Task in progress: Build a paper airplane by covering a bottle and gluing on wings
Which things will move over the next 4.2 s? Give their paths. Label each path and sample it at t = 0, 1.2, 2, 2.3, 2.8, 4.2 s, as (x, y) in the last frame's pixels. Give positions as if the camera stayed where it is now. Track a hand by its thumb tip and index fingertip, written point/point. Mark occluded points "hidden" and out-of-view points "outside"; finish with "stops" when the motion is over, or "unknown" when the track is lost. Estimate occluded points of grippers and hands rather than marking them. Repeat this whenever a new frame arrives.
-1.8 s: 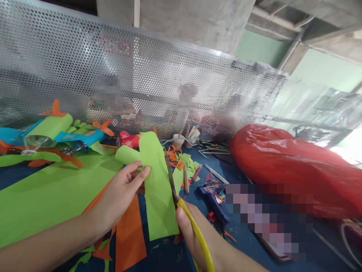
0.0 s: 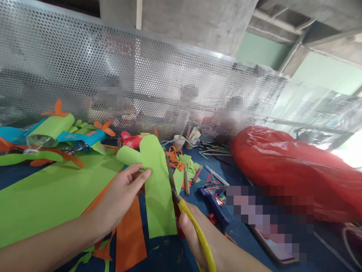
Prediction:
green paper wing strip: (158, 187) (160, 188) (160, 189) (160, 191) (164, 198) (157, 186)
scissors with yellow and red handles: (180, 202) (180, 204) (180, 202) (179, 203) (183, 199) (185, 188)
left hand: (155, 171)/(155, 165) (156, 173)/(156, 169) (156, 172)/(158, 168) (157, 174)/(158, 169) (164, 179)/(166, 176) (155, 170)/(155, 166)
right hand: (180, 212)/(165, 216) (180, 209)/(167, 220) (174, 208)/(176, 224) (177, 209)/(173, 224) (182, 207)/(169, 217) (172, 192)/(175, 207)

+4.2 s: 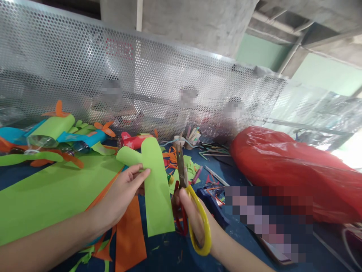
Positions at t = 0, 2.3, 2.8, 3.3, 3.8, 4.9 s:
green paper wing strip: (157, 187) (151, 209) (152, 214) (152, 214) (152, 213) (161, 212)
scissors with yellow and red handles: (185, 189) (183, 198) (180, 205) stops
left hand: (155, 171)/(155, 166) (159, 174)/(163, 175) (163, 179)/(164, 183) (163, 181)/(166, 183) (162, 180)/(164, 184) (164, 181)/(169, 185)
right hand: (172, 193)/(174, 208) (188, 189)/(172, 221) (177, 209)/(176, 231) (176, 210)/(175, 228) (178, 205)/(179, 229) (179, 204)/(177, 228)

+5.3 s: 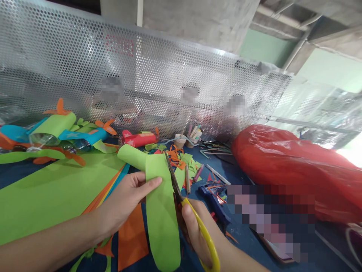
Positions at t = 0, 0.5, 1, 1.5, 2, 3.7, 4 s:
green paper wing strip: (161, 209) (154, 203) (147, 191) (141, 176) (135, 170) (124, 159) (125, 166)
scissors with yellow and red handles: (182, 202) (182, 202) (184, 200) (186, 197) (186, 197) (181, 213) (177, 213)
left hand: (165, 177)/(169, 182) (163, 176)/(167, 179) (160, 172)/(161, 176) (155, 163)/(155, 168) (151, 159)/(152, 160) (138, 161)/(142, 177) (146, 165)/(148, 181)
right hand: (181, 201)/(181, 223) (180, 201)/(183, 226) (180, 199)/(185, 221) (180, 195)/(187, 218) (180, 196)/(187, 217) (186, 225)/(181, 234) (182, 228)/(172, 235)

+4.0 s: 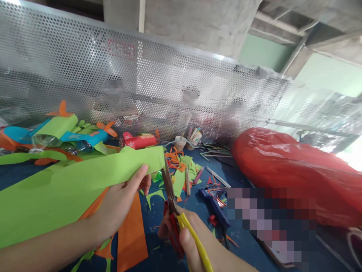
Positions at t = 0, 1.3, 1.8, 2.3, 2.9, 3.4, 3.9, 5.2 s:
green paper wing strip: (126, 168) (133, 178) (129, 177) (127, 173) (134, 164) (134, 159) (141, 157) (139, 152)
scissors with yellow and red handles: (176, 215) (180, 210) (181, 209) (181, 208) (181, 208) (181, 207) (180, 209) (179, 211)
left hand: (147, 166)/(148, 183) (156, 179)/(154, 202) (155, 178)/(153, 200) (153, 176)/(153, 193) (152, 170)/(151, 184) (149, 167)/(149, 183) (146, 162)/(149, 169) (148, 162)/(150, 162)
right hand: (182, 229)/(172, 237) (184, 218)/(175, 228) (186, 213)/(177, 227) (183, 211)/(180, 227) (182, 208)/(182, 226) (180, 210)/(182, 228) (176, 212)/(181, 231) (177, 215)/(182, 232)

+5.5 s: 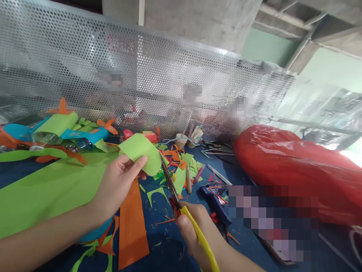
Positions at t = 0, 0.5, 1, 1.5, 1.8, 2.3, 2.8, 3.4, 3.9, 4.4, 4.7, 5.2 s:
green paper wing strip: (141, 149) (144, 151) (146, 153) (146, 153) (146, 152) (147, 151) (148, 150) (150, 150) (152, 151) (153, 154) stops
left hand: (148, 157)/(149, 162) (152, 166)/(152, 169) (155, 172)/(156, 170) (155, 170)/(155, 172) (155, 168)/(153, 175) (153, 164)/(154, 153) (154, 162)/(152, 156) (156, 166)/(152, 152) (159, 169)/(157, 155) (159, 173)/(157, 160) stops
right hand: (176, 215)/(182, 227) (181, 220)/(177, 226) (183, 220)/(177, 225) (185, 215)/(181, 225) (186, 219)/(182, 226) (184, 219)/(186, 224) (181, 220)/(185, 224) (182, 216)/(176, 226) (183, 213)/(176, 224) (182, 208)/(178, 222) stops

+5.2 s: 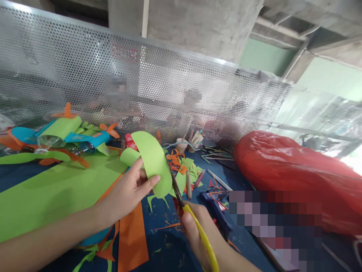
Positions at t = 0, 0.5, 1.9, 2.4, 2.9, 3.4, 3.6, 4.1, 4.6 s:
green paper wing strip: (154, 159) (150, 160) (155, 166) (157, 170) (158, 174) stops
left hand: (160, 175)/(157, 163) (151, 159)/(150, 143) (159, 173)/(157, 162) (162, 176)/(160, 166) (163, 180)/(163, 169) stops
right hand: (182, 210)/(185, 226) (176, 219)/(183, 227) (181, 224)/(173, 229) (182, 222)/(175, 231) (183, 220)/(173, 233) (183, 219)/(173, 232) (183, 217)/(165, 220) (182, 215)/(177, 231) (179, 214)/(180, 232)

